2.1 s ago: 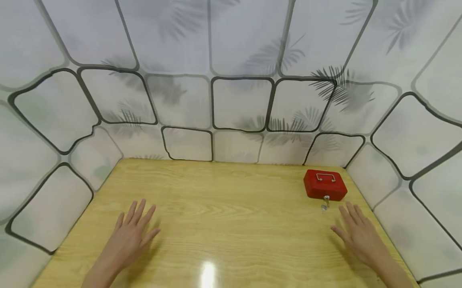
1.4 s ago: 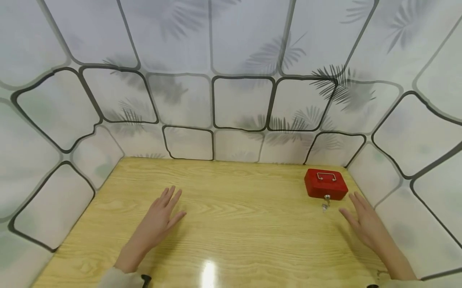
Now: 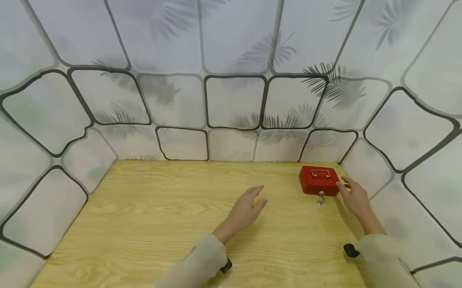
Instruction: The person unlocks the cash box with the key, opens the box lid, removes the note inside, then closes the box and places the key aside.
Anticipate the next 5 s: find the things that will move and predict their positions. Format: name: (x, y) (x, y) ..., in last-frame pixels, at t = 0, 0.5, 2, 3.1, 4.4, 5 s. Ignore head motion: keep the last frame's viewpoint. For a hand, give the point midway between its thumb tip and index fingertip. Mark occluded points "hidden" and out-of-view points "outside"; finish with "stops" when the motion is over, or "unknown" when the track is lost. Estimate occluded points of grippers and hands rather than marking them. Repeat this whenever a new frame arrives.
red metal cash box: (319, 180) (319, 180) (293, 195) (264, 198) (230, 199) (228, 197)
small silver keys on a ring: (320, 199) (320, 199) (295, 216) (266, 220) (232, 221) (229, 221)
left hand: (265, 192) (273, 190) (281, 191) (253, 196) (218, 199) (215, 197)
right hand: (339, 179) (335, 177) (306, 194) (279, 199) (243, 200) (240, 198)

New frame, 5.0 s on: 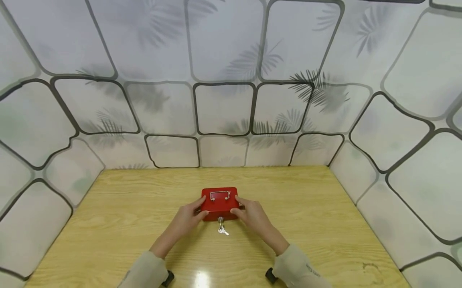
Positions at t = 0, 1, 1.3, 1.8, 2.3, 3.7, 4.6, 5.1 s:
right hand: (233, 203) (226, 221) (220, 225) (217, 227) (218, 228) (218, 224) stops

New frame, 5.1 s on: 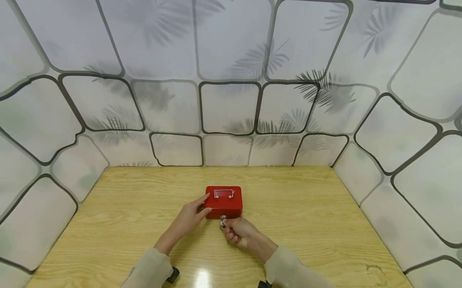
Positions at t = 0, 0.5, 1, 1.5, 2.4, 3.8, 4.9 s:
left hand: (210, 201) (211, 201) (211, 201) (210, 201) (210, 202) (211, 192) (208, 179)
right hand: (223, 223) (230, 223) (247, 204) (240, 201) (238, 202) (241, 192) (241, 175)

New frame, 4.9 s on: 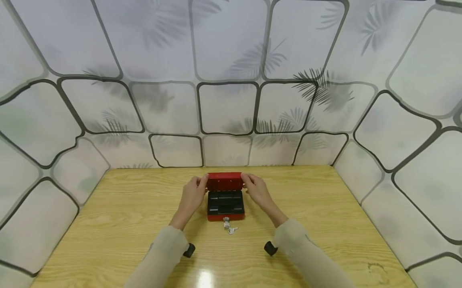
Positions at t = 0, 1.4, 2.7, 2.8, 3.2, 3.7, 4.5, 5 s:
black plastic coin tray: (225, 202) (225, 202) (225, 203) (225, 203) (225, 202) (226, 199) (258, 192) (272, 186)
left hand: (207, 179) (210, 195) (212, 202) stops
right hand: (241, 175) (241, 193) (238, 203) (238, 202) (238, 201) (239, 197) (270, 193) (284, 189)

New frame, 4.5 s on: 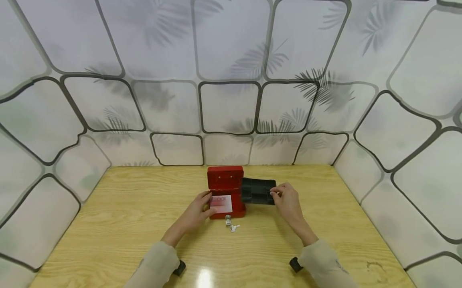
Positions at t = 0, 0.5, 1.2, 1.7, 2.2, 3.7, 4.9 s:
black plastic coin tray: (258, 191) (272, 186) (271, 182) (264, 181) stops
right hand: (270, 193) (284, 189) (282, 184) (274, 182) (271, 180) (264, 175) (230, 198)

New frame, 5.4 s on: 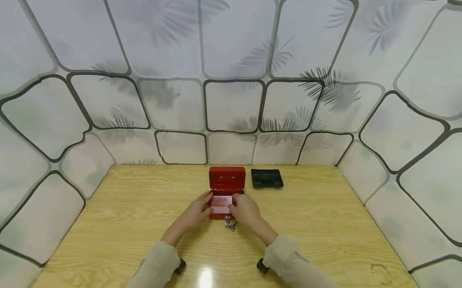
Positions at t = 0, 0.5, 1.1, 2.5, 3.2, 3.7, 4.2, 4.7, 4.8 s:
pink banknote: (222, 205) (222, 204) (222, 204) (222, 203) (226, 194) (241, 185) (270, 185) (301, 188) (303, 191)
right hand: (231, 206) (230, 208) (231, 208) (233, 204) (234, 192) (250, 184) (280, 186) (309, 187) (311, 188)

